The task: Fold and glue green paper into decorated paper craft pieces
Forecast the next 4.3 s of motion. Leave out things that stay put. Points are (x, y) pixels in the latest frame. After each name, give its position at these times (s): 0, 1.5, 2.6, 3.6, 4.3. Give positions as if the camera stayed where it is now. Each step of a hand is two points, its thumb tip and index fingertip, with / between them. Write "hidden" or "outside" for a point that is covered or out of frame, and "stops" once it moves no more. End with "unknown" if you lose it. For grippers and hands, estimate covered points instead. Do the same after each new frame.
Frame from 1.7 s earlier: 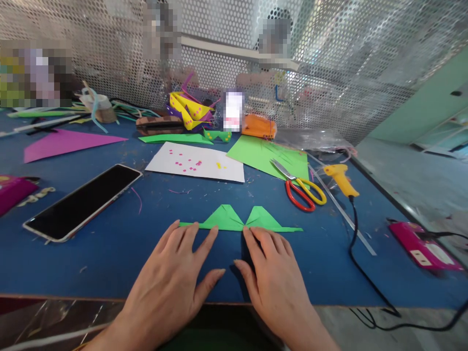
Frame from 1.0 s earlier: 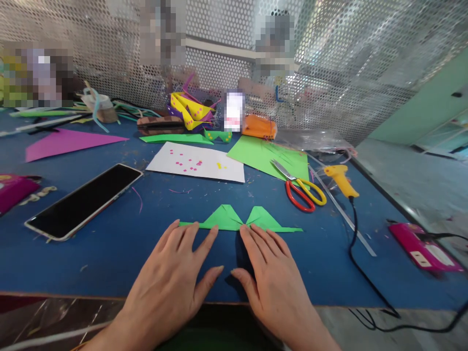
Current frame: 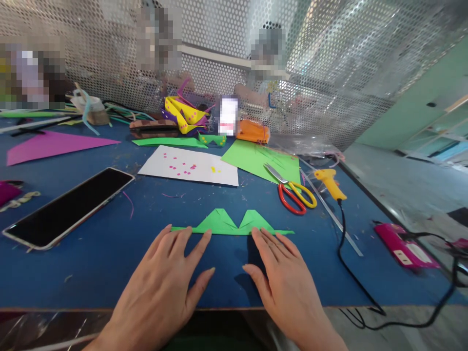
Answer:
folded green paper glasses: (237, 227) (232, 197) (248, 195) (240, 195) (242, 200)
left hand: (209, 267)/(210, 234) (166, 228)/(162, 200) (223, 168)/(214, 173) (234, 191)/(234, 186) (236, 194)/(230, 195)
right hand: (247, 263)/(251, 231) (262, 210)/(256, 214) (258, 198)/(264, 204) (253, 197)/(249, 201) (256, 197)/(256, 203)

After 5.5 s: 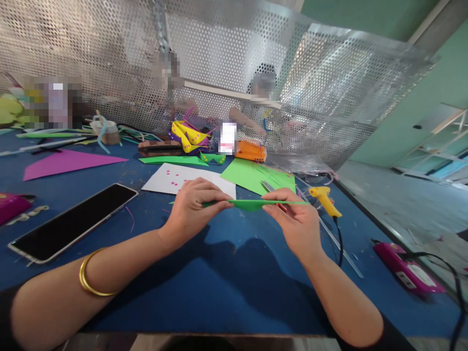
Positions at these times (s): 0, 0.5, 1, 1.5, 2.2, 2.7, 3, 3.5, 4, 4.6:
folded green paper glasses: (246, 205) (236, 223) (237, 250) (232, 252) (226, 246) (225, 250) (226, 247) stops
left hand: (233, 200)/(232, 201) (245, 258)/(252, 248) (234, 328)/(244, 309) (224, 304)/(232, 295) (220, 298)/(231, 289) (220, 303)/(227, 296) (223, 293)/(223, 299) (217, 282)/(223, 291) (218, 275)/(219, 288) (219, 270)/(211, 280)
right hand: (264, 203)/(263, 199) (262, 250)/(249, 252) (257, 323)/(242, 303) (249, 291)/(239, 292) (240, 298)/(242, 297) (238, 293)/(232, 296) (236, 284)/(233, 289) (237, 284)/(232, 286) (239, 273)/(235, 285) (238, 276)/(237, 284)

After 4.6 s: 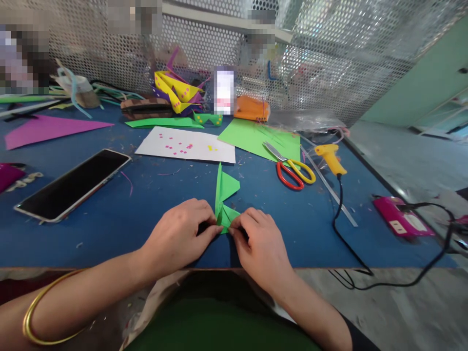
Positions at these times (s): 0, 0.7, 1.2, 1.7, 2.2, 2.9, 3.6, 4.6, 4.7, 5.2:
left hand: (217, 224)/(210, 232) (218, 223)/(211, 226) (217, 224)/(208, 233) (218, 223)/(209, 230) (217, 225)/(212, 224) (220, 225)/(211, 227) (217, 225)/(210, 228) (219, 215)/(215, 214) stops
right hand: (235, 228)/(234, 234) (234, 227)/(235, 235) (227, 231)/(228, 235) (232, 228)/(233, 236) (235, 229)/(237, 237) (231, 257)/(224, 238) (229, 261)/(222, 239) (220, 265)/(214, 239) stops

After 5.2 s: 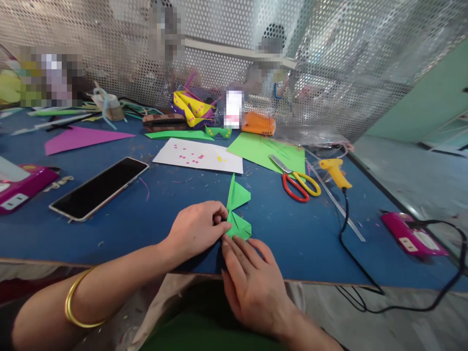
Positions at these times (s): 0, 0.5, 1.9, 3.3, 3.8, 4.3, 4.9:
folded green paper glasses: (234, 213) (234, 211) (233, 212) (233, 211) (244, 192) (241, 183) (242, 186)
left hand: (226, 224)/(223, 222) (225, 223)/(222, 223) (226, 223)/(222, 224) (225, 223)/(222, 223) (236, 200)/(232, 203) (234, 201)/(230, 203) (233, 203)/(227, 204)
right hand: (226, 270)/(220, 244) (226, 271)/(221, 243) (247, 264)/(238, 246) (236, 265)/(227, 244) (263, 200)/(257, 196) (241, 209)/(237, 201) (243, 210)/(240, 202)

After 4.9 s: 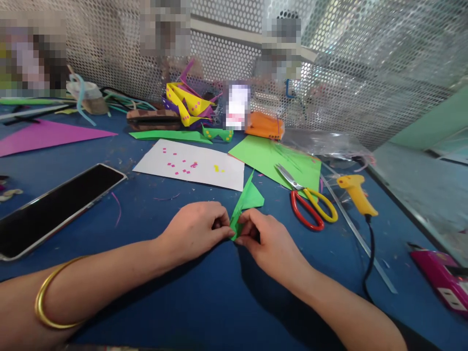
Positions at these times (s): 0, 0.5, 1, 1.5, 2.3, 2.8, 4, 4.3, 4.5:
left hand: (230, 230)/(223, 233) (231, 232)/(223, 233) (231, 229)/(224, 230) (229, 228)/(227, 226) (232, 225)/(225, 228) (233, 233)/(225, 233) (218, 204)/(217, 193) (227, 202)/(216, 197) (224, 196)/(211, 192)
right hand: (241, 239)/(239, 231) (241, 243)/(247, 235) (241, 241)/(247, 236) (244, 242)/(248, 235) (241, 267)/(228, 249) (255, 243)/(243, 241) (262, 216)/(266, 219) (261, 222)/(268, 224) (263, 219)/(264, 223)

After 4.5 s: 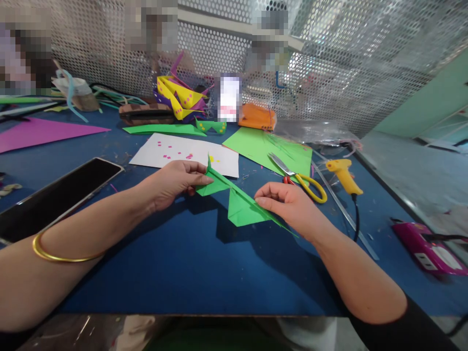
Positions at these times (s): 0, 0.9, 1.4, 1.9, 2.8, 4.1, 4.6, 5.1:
folded green paper glasses: (233, 191) (232, 186) (242, 200) (234, 216) (233, 215) (237, 230) (231, 217) (236, 197)
left hand: (218, 181)/(206, 179) (217, 178)/(209, 179) (243, 221)/(240, 192) (235, 208)/(240, 208) (229, 204)/(233, 208) (235, 220)/(242, 221) (232, 219)/(241, 219) (237, 221)/(238, 221)
right hand: (255, 199)/(257, 204) (268, 196)/(271, 200) (263, 205)/(264, 210) (241, 225)/(246, 220) (244, 224)/(249, 199) (251, 240)/(247, 240) (256, 232)/(243, 229) (251, 226)/(244, 227)

